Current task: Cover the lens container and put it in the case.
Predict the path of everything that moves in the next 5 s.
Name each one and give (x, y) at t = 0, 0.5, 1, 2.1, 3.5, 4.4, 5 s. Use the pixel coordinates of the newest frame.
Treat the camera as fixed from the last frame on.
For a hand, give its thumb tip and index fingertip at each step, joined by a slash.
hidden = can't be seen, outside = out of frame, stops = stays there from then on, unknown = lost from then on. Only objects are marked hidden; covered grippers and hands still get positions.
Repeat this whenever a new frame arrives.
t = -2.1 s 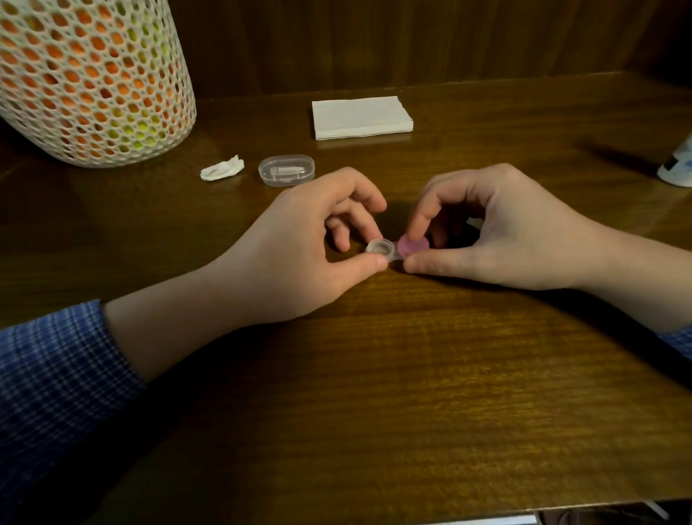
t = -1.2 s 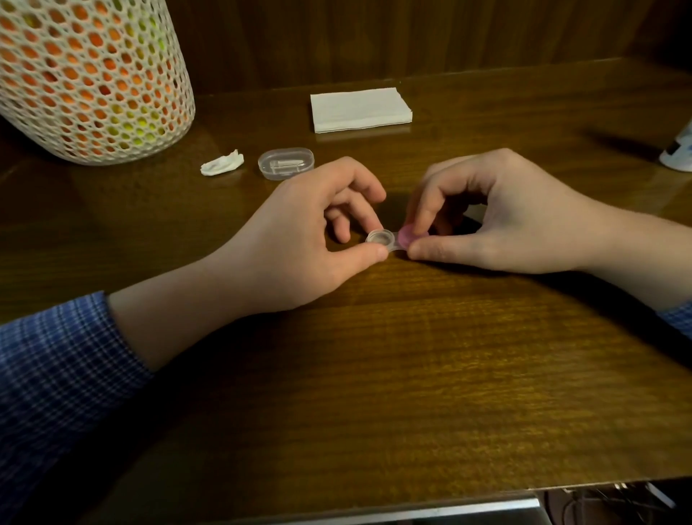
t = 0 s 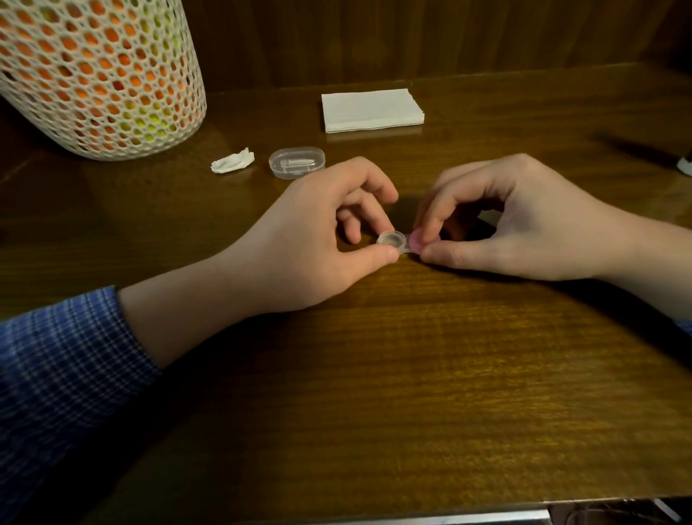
clear two-well contact lens container: (407, 245) (406, 245) (406, 245) (407, 244) (405, 244) (404, 238) (391, 245)
pink lens container cap: (421, 240) (422, 241) (424, 240) (426, 240) (422, 240) (412, 225) (377, 234)
left hand: (398, 254)/(398, 200) (397, 253)/(399, 200) (397, 253)/(399, 200) (396, 253)/(398, 200) (399, 254)/(392, 187) (393, 269)/(396, 189) (390, 253)/(391, 180)
right hand: (426, 256)/(418, 245) (428, 255)/(416, 244) (422, 254)/(410, 237) (420, 251)/(397, 235) (414, 254)/(405, 240) (426, 233)/(403, 193) (392, 267)/(379, 179)

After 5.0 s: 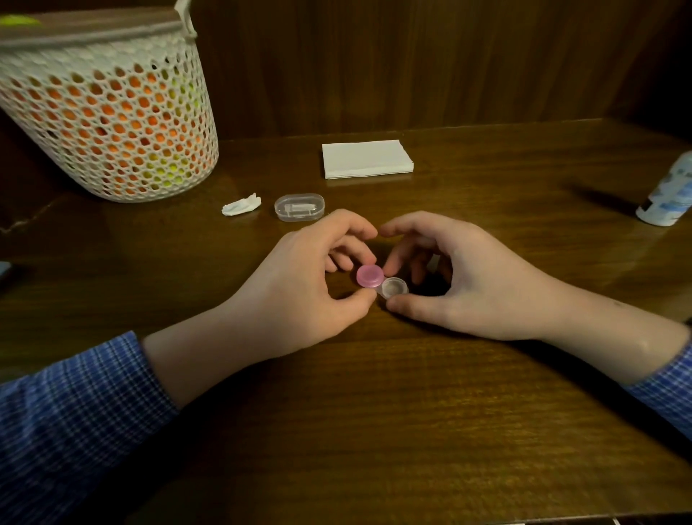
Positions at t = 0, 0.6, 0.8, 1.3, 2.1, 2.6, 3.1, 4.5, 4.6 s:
clear two-well contact lens container: (383, 285) (378, 288) (367, 293) (290, 308) (315, 300) (371, 290) hidden (367, 292) (365, 290)
pink lens container cap: (370, 275) (364, 286) (352, 290) (275, 305) (300, 297) hidden hidden (350, 285) (351, 285)
pink lens container cap: hidden hidden hidden hidden (350, 226) (451, 240) (430, 213) (378, 279) (376, 283)
left hand: (381, 291)/(382, 228) (377, 294)/(379, 234) (366, 301)/(367, 237) (295, 320)/(293, 240) (316, 309)/(312, 236) (370, 270)/(367, 211) (415, 228)/(440, 245) (364, 298)/(361, 217) (360, 296)/(360, 220)
right hand: (383, 305)/(371, 227) (382, 299)/(369, 227) (388, 260)/(380, 205) (288, 232)/(293, 197) (347, 243)/(334, 185) (438, 255)/(436, 183) (417, 232)/(431, 165) (372, 292)/(367, 223) (372, 298)/(365, 228)

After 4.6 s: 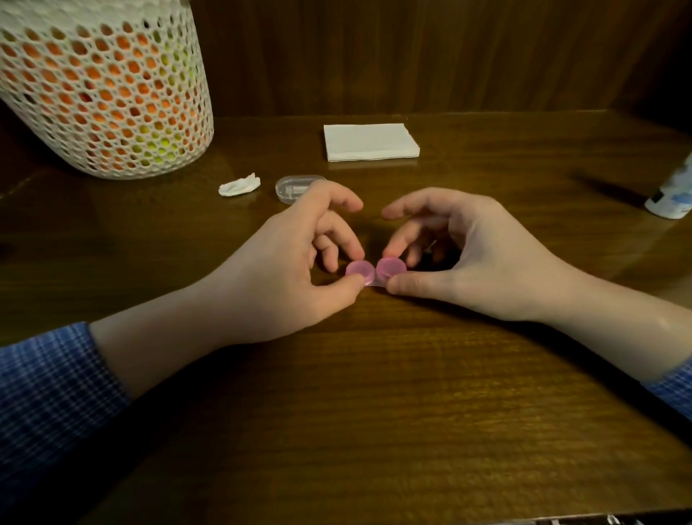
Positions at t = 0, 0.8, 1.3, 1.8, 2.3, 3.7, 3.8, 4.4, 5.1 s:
left hand: (369, 283)/(371, 202) (371, 282)/(370, 221) (372, 282)/(370, 217) (372, 284)/(369, 221) stops
right hand: (383, 285)/(376, 211) (383, 285)/(374, 216) (388, 281)/(373, 228) (387, 281)/(375, 223) (391, 280)/(380, 227) (392, 282)/(373, 237) (391, 283)/(373, 236) (389, 283)/(372, 234) (389, 289)/(368, 243)

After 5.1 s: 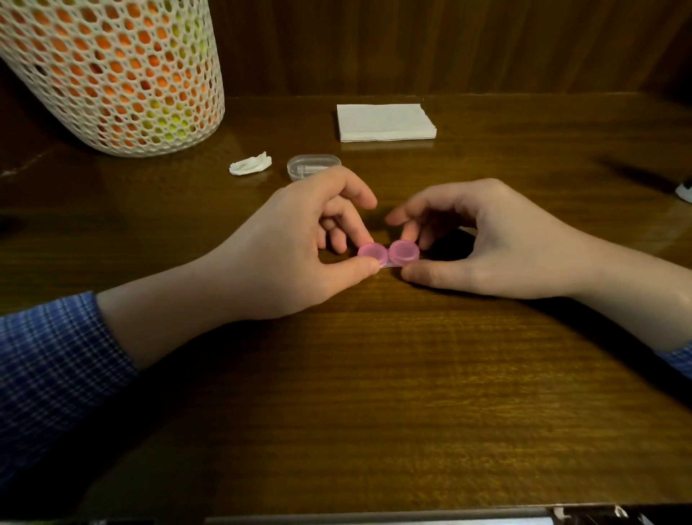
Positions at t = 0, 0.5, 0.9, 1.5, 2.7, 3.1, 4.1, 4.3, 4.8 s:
left hand: (384, 264)/(384, 205) (384, 265)/(382, 205) (384, 265)/(382, 205) (386, 264)/(384, 206) (382, 265)/(382, 206) (385, 266)/(383, 213) (376, 267)/(378, 227) (377, 267)/(382, 218) (362, 241)/(374, 227)
right hand: (403, 271)/(382, 223) (399, 261)/(390, 251) (400, 258)/(380, 235) (394, 266)/(390, 250) (395, 269)/(378, 246) (384, 273)/(390, 255) (387, 266)/(382, 254) (384, 265)/(379, 249) (318, 171)/(322, 156)

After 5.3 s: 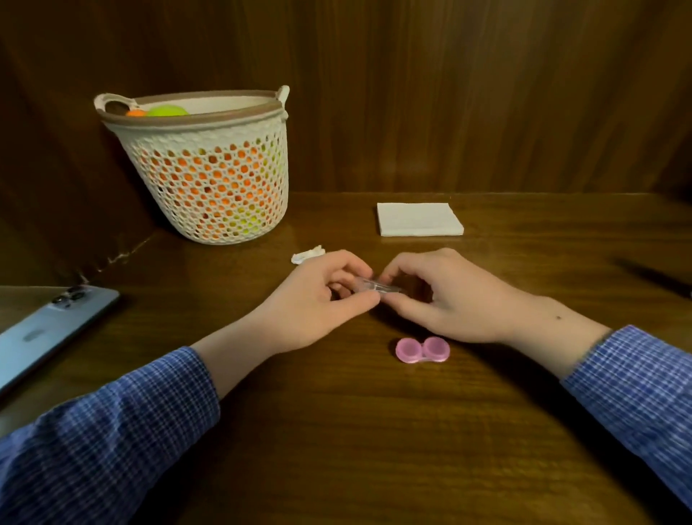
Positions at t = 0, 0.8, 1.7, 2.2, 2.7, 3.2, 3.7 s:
clear two-well contact lens container: (423, 353) (423, 353) (423, 353) (407, 311) (392, 313) stops
pink lens container cap: (409, 349) (409, 349) (409, 349) (395, 305) (380, 309) stops
pink lens container cap: (436, 349) (436, 349) (436, 349) (417, 312) (401, 313) stops
clear hinged plastic case: (375, 287) (382, 296) (380, 301) (390, 305) (391, 304) (393, 315) (395, 313)
left hand: (373, 297)/(375, 277) (371, 302)/(373, 265) (372, 326)/(367, 256) (381, 329)/(375, 261) (385, 329)/(387, 276) (389, 332)/(394, 308) (386, 319)/(395, 308)
right hand: (378, 297)/(370, 285) (391, 278)/(379, 278) (411, 284)/(420, 270) (420, 318)/(410, 306) (407, 316)/(393, 309) (411, 324)/(397, 311) (408, 323)/(397, 312)

